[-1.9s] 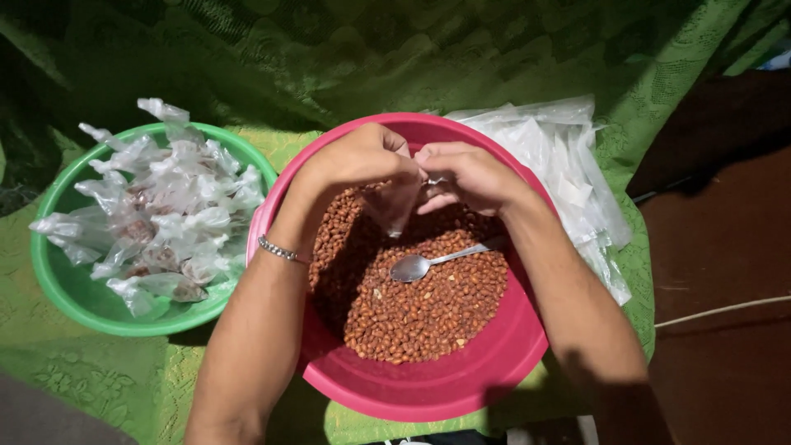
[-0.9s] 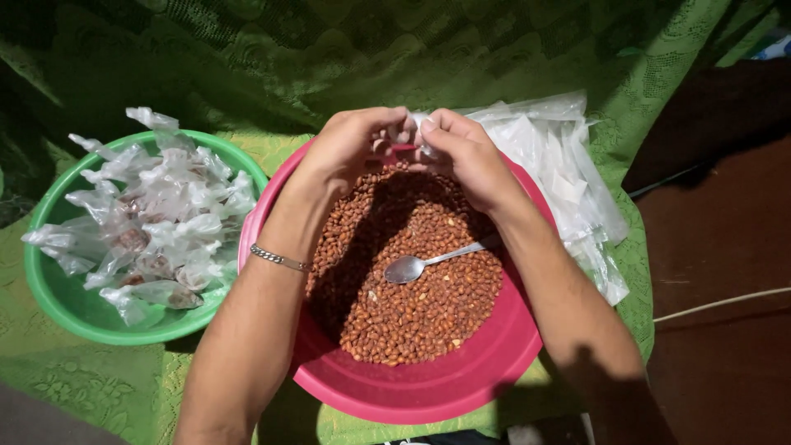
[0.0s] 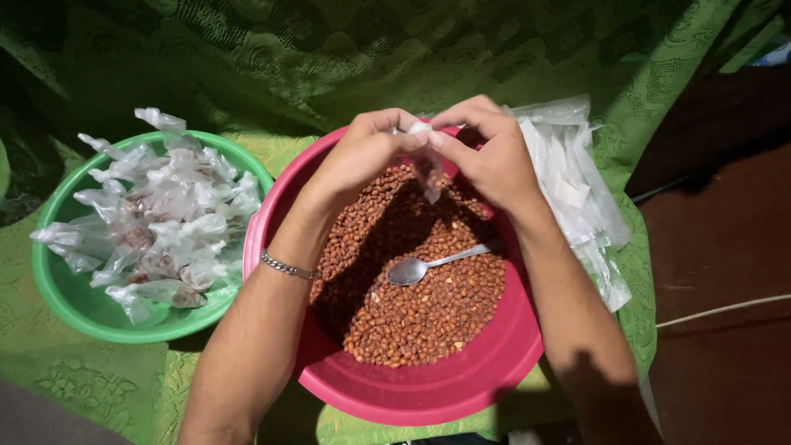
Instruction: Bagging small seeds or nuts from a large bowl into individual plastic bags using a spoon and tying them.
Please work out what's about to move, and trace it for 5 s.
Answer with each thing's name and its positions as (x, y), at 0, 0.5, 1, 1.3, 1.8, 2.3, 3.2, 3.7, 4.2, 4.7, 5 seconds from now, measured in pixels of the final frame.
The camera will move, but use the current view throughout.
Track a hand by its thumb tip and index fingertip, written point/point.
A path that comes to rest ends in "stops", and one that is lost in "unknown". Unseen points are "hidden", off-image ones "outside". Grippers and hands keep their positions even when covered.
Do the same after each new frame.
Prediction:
small clear plastic bag of peanuts: (428, 167) (421, 169) (434, 163) (437, 169) (428, 152) (358, 119) hidden hidden hidden hidden hidden
left hand: (436, 141)/(440, 138) (433, 143)/(435, 142) (427, 135)/(446, 120) (433, 150)/(444, 127) (411, 112)/(411, 112) (358, 92)/(353, 84) (129, 218)/(131, 179) (434, 94)/(439, 80) (404, 116)/(408, 105) (411, 129)/(413, 110) (409, 130)/(413, 113)
right hand: (428, 136)/(429, 124) (424, 149)/(431, 146) (443, 135)/(442, 137) (444, 145)/(454, 144) (425, 151)/(447, 160) (427, 132)/(429, 127) (425, 137)/(427, 134) (431, 134)/(433, 135) (536, 85)/(535, 79) (623, 229)/(632, 216) (611, 266)/(621, 269)

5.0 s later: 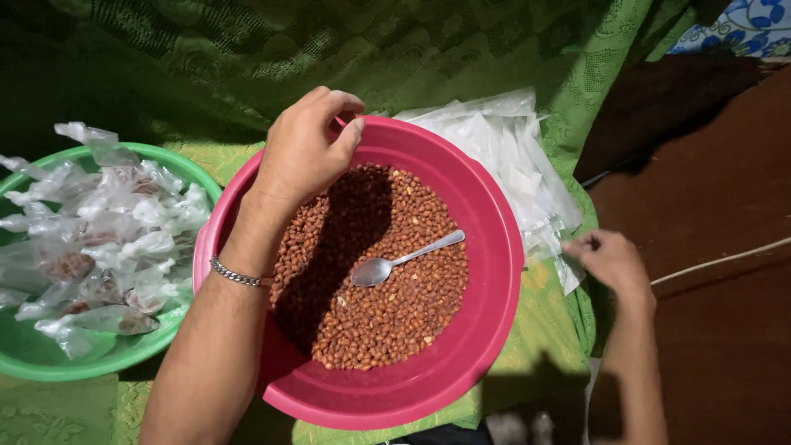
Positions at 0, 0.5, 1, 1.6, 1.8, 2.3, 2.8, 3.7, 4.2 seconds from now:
empty clear plastic bag: hidden (561, 237) (628, 203) (374, 198) (361, 186) (348, 167) (347, 159) (342, 134) (357, 152)
left hand: (361, 129)/(363, 111) (363, 124)/(364, 116) (366, 128)/(367, 120) (373, 118)/(378, 117) (386, 157)/(383, 141) (374, 135)/(363, 136) (361, 120)/(352, 118) (350, 107)/(350, 110) (370, 130)/(362, 130)
right hand: (567, 248)/(576, 250) (576, 247)/(575, 243) (713, 213)/(689, 221) (383, 150)/(388, 154) (386, 139)/(384, 135) (378, 122)/(385, 130) (379, 134)/(388, 141) (407, 245)/(409, 238) (420, 259)/(429, 254)

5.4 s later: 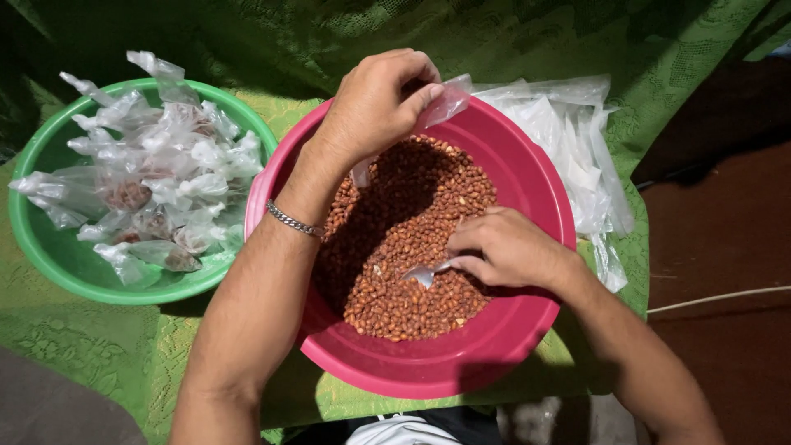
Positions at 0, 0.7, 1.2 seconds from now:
empty clear plastic bag: (420, 117) (418, 147) (437, 161)
metal spoon: (440, 267) (477, 245) (557, 180)
left hand: (435, 91)/(433, 92) (445, 125)/(438, 133) (463, 137)/(454, 149)
right hand: (449, 264)/(458, 264) (499, 246)/(496, 246) (586, 186)/(591, 190)

